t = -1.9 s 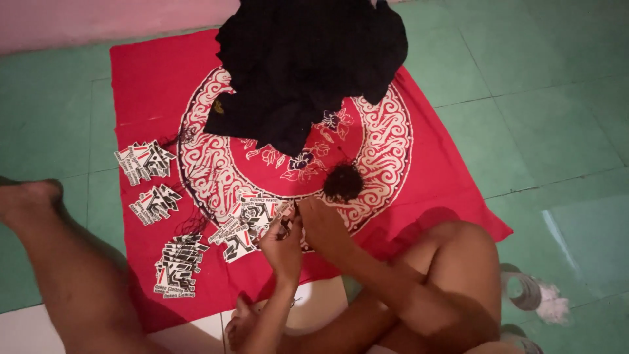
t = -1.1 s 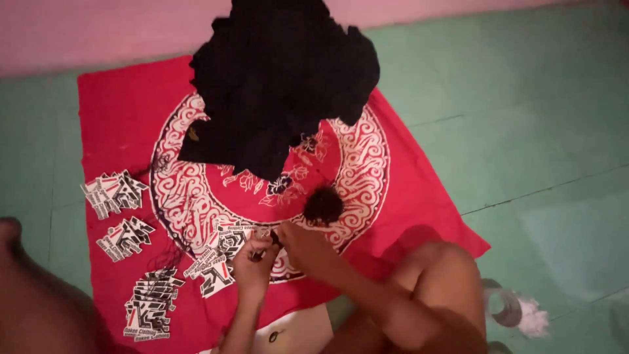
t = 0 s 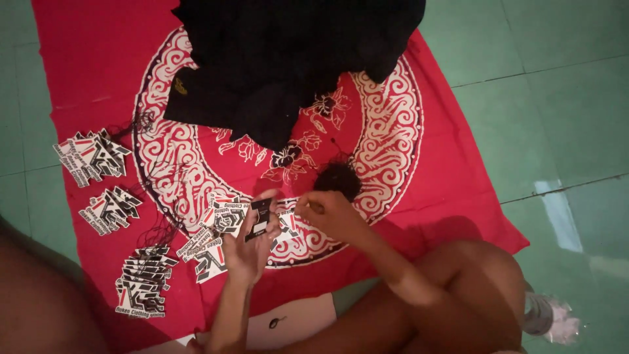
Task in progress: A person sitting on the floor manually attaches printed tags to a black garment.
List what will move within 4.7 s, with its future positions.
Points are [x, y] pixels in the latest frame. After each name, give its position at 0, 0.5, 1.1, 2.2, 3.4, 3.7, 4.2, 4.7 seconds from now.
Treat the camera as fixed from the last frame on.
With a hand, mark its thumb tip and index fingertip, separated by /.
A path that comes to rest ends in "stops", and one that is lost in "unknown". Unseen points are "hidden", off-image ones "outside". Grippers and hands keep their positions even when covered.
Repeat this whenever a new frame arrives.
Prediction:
die-cut printed clothing tag with black back: [258, 219] [259, 213] [269, 226] [272, 231] [283, 240] [261, 247] [180, 288] [156, 283]
left hand: [223, 239]/[274, 193] [268, 222]/[258, 206] [284, 228]/[283, 223] [284, 238]/[276, 219] [284, 242]/[290, 229] [269, 252]/[277, 245] [197, 279]/[204, 274] [146, 272]/[147, 267]
right hand: [296, 214]/[299, 211] [293, 213]/[293, 208] [288, 227]/[288, 221] [293, 228]/[284, 216] [293, 233]/[291, 220] [289, 241]/[285, 236] [238, 247]/[243, 241] [176, 205]/[178, 200]

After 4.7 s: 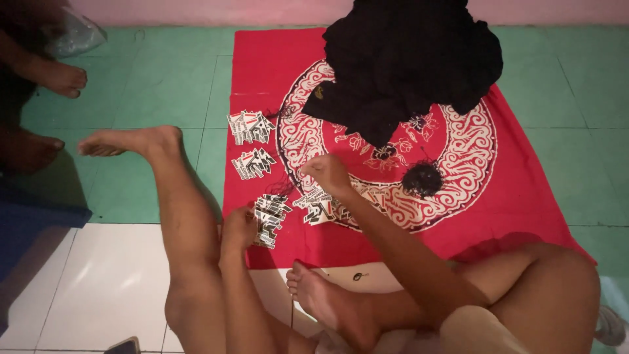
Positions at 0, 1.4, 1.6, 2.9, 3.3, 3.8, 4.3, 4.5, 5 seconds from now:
left hand: [256, 222]/[256, 219] [364, 210]/[369, 193] [370, 206]/[377, 194] [368, 200]/[365, 195] [368, 201]/[365, 195] [368, 201]/[365, 195] [365, 198]/[362, 192] [371, 198]/[366, 193] [370, 198]/[366, 193]
right hand: [300, 170]/[300, 168] [427, 175]/[427, 170] [436, 161]/[436, 158] [480, 143]/[475, 142] [450, 156]/[450, 153] [434, 192]/[430, 183] [437, 199]/[435, 195] [434, 198]/[433, 195] [439, 165]/[445, 151]

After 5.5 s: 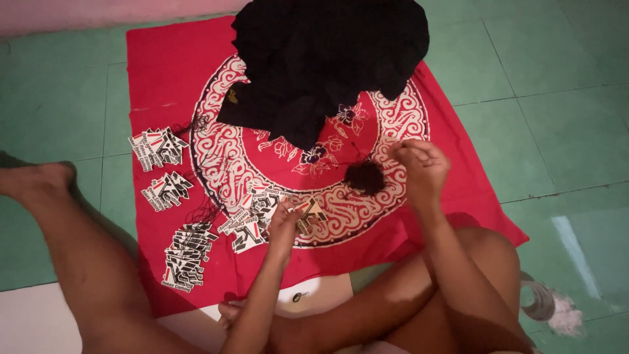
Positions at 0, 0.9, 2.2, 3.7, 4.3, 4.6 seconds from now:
die-cut printed clothing tag with black back: [309, 213] [311, 208] [314, 214] [375, 105] stops
thin black tag string: [389, 150] [322, 199] hidden hidden hidden hidden
left hand: [301, 210]/[297, 204] [314, 214]/[308, 200] [329, 224]/[323, 207] [321, 217]/[319, 206] [347, 155]/[347, 150] [374, 122]/[373, 118]
right hand: [396, 148]/[403, 141] [326, 198]/[323, 197] [329, 206]/[323, 201] [334, 204]/[335, 203] [370, 173]/[374, 171] [390, 180]/[389, 175]

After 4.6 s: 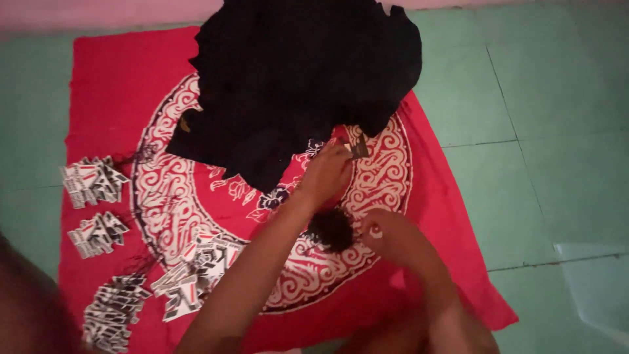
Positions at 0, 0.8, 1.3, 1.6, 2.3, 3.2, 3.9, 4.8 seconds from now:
die-cut printed clothing tag with black back: [354, 143] [358, 139] [355, 173] [309, 234] [242, 285] [247, 287] [251, 288] [254, 283]
thin black tag string: hidden hidden [372, 189] [343, 208] [275, 254] [265, 271] [268, 266] [272, 265]
left hand: [353, 164]/[354, 157] [360, 152]/[359, 147] [364, 168]/[357, 164] [318, 228]/[311, 222] [256, 276]/[254, 270] [257, 283]/[256, 272] stops
right hand: [365, 239]/[365, 232] [368, 211]/[365, 207] [377, 190]/[376, 184] [394, 182]/[395, 184] [283, 256]/[280, 247] [269, 275]/[265, 270] [271, 273]/[274, 266] [277, 271]/[278, 264]

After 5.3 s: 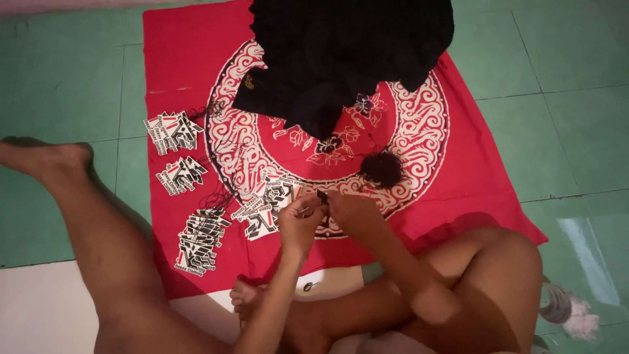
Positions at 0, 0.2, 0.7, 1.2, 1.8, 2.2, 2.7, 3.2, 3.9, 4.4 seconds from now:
left hand: [327, 211]/[322, 199] [328, 214]/[324, 202] [327, 210]/[319, 196] [324, 203]/[325, 201] [318, 209]/[323, 194] [315, 201]/[314, 195] [326, 202]/[324, 193] [330, 207]/[330, 198] stops

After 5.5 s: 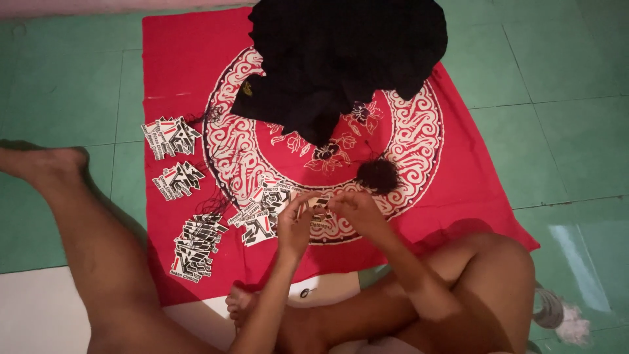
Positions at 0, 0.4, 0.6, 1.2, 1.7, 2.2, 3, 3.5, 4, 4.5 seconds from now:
left hand: [311, 209]/[317, 191] [313, 205]/[309, 199] [319, 212]/[322, 208] [314, 206]/[315, 202] [322, 211]/[314, 197] [324, 211]/[318, 201] [326, 219]/[322, 214] [323, 218]/[322, 213] [318, 211]/[316, 204] [324, 214]/[324, 208]
right hand: [329, 204]/[328, 203] [336, 195]/[336, 196] [336, 197]/[335, 199] [331, 201]/[329, 200] [325, 206]/[325, 204] [325, 209]/[327, 202] [329, 215]/[331, 216] [327, 212]/[327, 209] [331, 209]/[332, 204] [339, 199]/[335, 199]

